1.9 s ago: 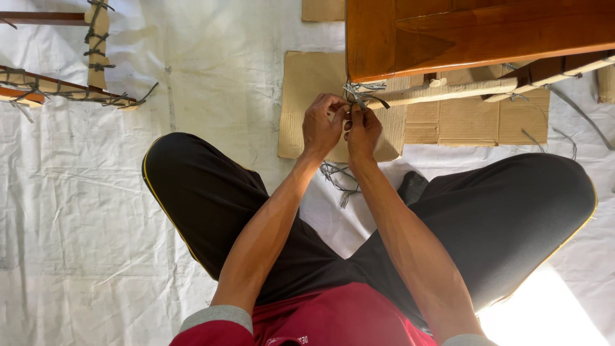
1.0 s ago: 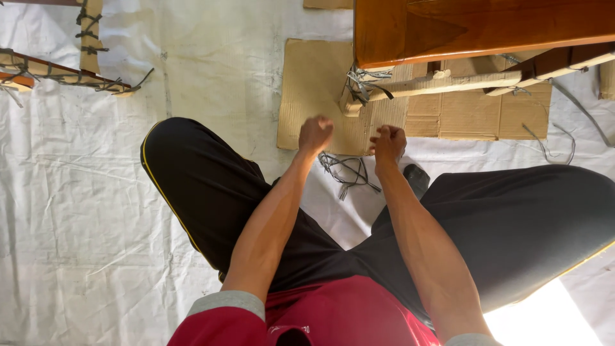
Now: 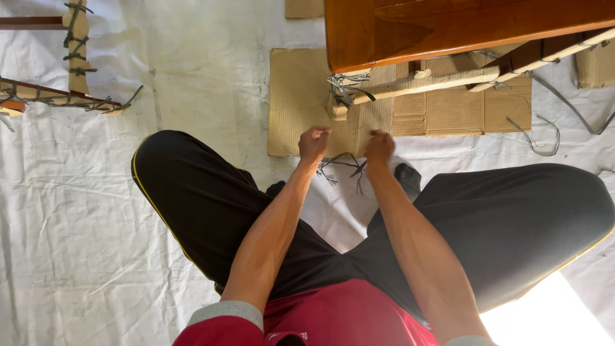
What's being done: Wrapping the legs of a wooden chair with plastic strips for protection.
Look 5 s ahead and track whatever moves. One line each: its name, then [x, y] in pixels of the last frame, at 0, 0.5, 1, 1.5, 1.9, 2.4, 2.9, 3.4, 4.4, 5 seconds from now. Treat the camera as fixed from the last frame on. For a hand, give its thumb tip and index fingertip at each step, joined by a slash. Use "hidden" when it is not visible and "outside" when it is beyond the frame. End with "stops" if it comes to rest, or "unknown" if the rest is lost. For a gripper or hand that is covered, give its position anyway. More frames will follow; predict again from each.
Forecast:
grey plastic strip: [336, 157] [330, 129] [322, 96] [322, 101] [323, 107] [327, 114] [333, 110] [333, 109] [343, 110] [342, 109]
left hand: [329, 130]/[331, 127] [323, 90]/[334, 76] [311, 104]/[313, 107] [309, 121]/[311, 121] [312, 127]/[313, 126] [325, 139]/[328, 136] [327, 121]/[331, 116] [333, 121]/[327, 122] [318, 100]/[318, 102] [322, 101]/[323, 102]
right hand: [375, 132]/[366, 134] [366, 97]/[366, 90] [363, 108]/[365, 101] [347, 130]/[343, 120] [345, 125]/[344, 122] [336, 129]/[333, 122] [335, 130]/[333, 126] [336, 131]/[337, 128] [366, 121]/[367, 126] [352, 119]/[352, 123]

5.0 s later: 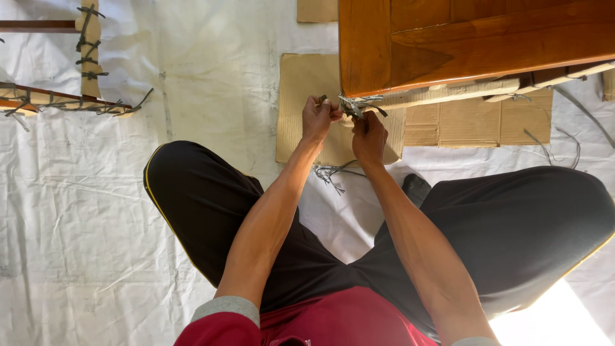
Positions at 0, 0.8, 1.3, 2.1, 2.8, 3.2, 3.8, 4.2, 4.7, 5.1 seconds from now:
grey plastic strip: [349, 110] [345, 110] [349, 110] [349, 107] [336, 89] [336, 89] [336, 89] [336, 89] hidden hidden
grey plastic strip: [327, 174] [327, 174] [327, 174] [327, 174] [334, 175] [334, 168] [332, 158] [390, 115] [369, 108] [352, 103]
left hand: [328, 99]/[329, 101] [340, 111]/[342, 116] [339, 114]/[339, 115] [338, 112]/[337, 110] [333, 167]/[337, 164] [333, 171]/[331, 172] [324, 147]/[328, 147] [300, 139]/[301, 138] [341, 84]/[337, 71] [339, 102]/[339, 95]
right hand: [358, 119]/[358, 123] [340, 125]/[337, 126] [346, 118]/[344, 122] [353, 115]/[348, 117] [382, 143]/[380, 140] [392, 148]/[389, 143] [340, 153]/[338, 157] [384, 132]/[375, 128] [374, 117]/[372, 115] [368, 125]/[367, 117]

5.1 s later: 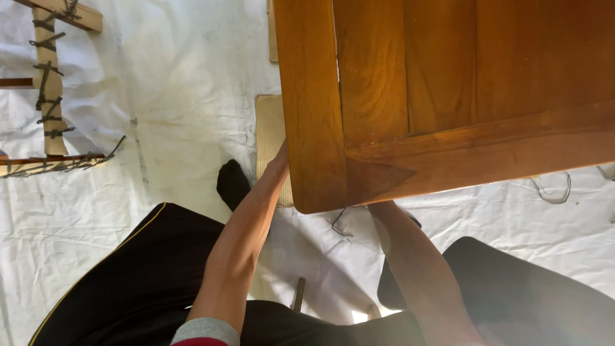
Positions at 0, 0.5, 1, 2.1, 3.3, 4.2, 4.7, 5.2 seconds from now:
grey plastic strip: [334, 144] [310, 142] [314, 148] [315, 158] [310, 166] stops
left hand: [319, 138]/[320, 129] [308, 145]/[304, 154] [313, 159]/[317, 161] [318, 160]/[317, 162] [320, 160]/[321, 163] [322, 153]/[324, 156] stops
right hand: [353, 152]/[352, 143] [348, 156]/[348, 151] [328, 159]/[325, 158] [324, 157]/[320, 161] [326, 162]/[325, 156] [325, 155]/[329, 160] stops

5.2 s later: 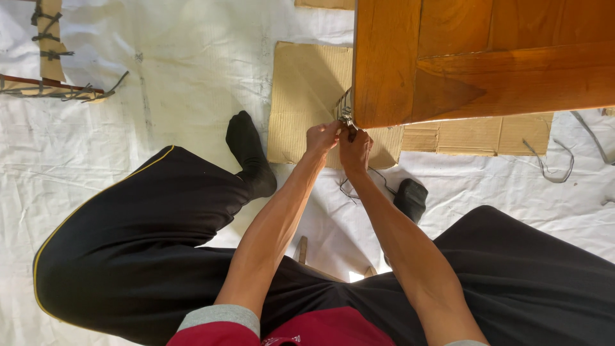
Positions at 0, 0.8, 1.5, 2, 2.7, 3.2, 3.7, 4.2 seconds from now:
grey plastic strip: [346, 124] [344, 124] [342, 126] [346, 126] [382, 132] [382, 132] hidden hidden
grey plastic strip: [344, 182] [344, 182] [344, 182] [344, 182] [369, 183] [361, 157] [423, 142] hidden
left hand: [341, 123]/[339, 131] [339, 131]/[338, 124] [333, 126]/[332, 126] [332, 120]/[331, 119] [325, 153]/[321, 147] [338, 160]/[337, 161] [333, 127]/[329, 121] [350, 140]/[344, 132]
right hand: [345, 128]/[347, 137] [344, 126]/[343, 127] [349, 130]/[345, 130] [366, 130]/[362, 132] [375, 174]/[377, 172] [369, 144]/[365, 152] [417, 145]/[413, 140] [398, 144]/[402, 136]

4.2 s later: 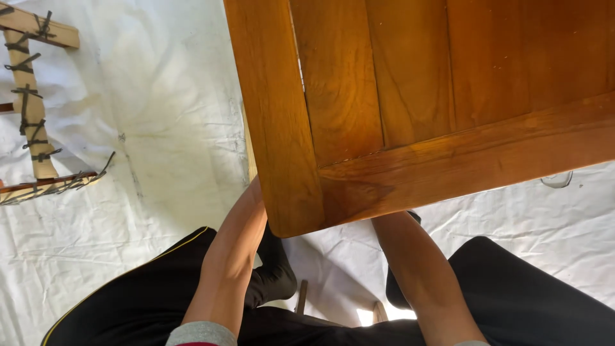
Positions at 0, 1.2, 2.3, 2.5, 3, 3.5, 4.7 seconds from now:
grey plastic strip: hidden [290, 161] [293, 167] [295, 165] [295, 165] [293, 165] [303, 159]
left hand: [311, 154]/[306, 148] [292, 169]/[295, 169] [301, 166]/[299, 156] [305, 166]/[304, 160] [299, 167]/[300, 166] [287, 162]/[286, 166] [306, 154]/[307, 154]
right hand: [364, 147]/[368, 138] [309, 165]/[308, 159] [302, 166]/[299, 163] [303, 164]/[303, 161] [308, 158]/[312, 157] [310, 158]/[315, 160] [310, 163]/[310, 160]

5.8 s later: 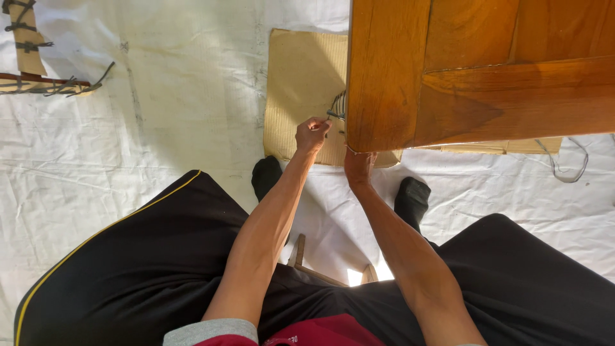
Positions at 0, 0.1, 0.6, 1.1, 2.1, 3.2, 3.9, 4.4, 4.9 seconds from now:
left hand: [329, 121]/[329, 123] [331, 123]/[329, 124] [342, 126]/[337, 129] [340, 129]/[336, 132] [340, 138]/[342, 142] [338, 124]/[338, 123] [342, 125]/[342, 125] [346, 126]/[341, 123] [332, 121]/[333, 127]

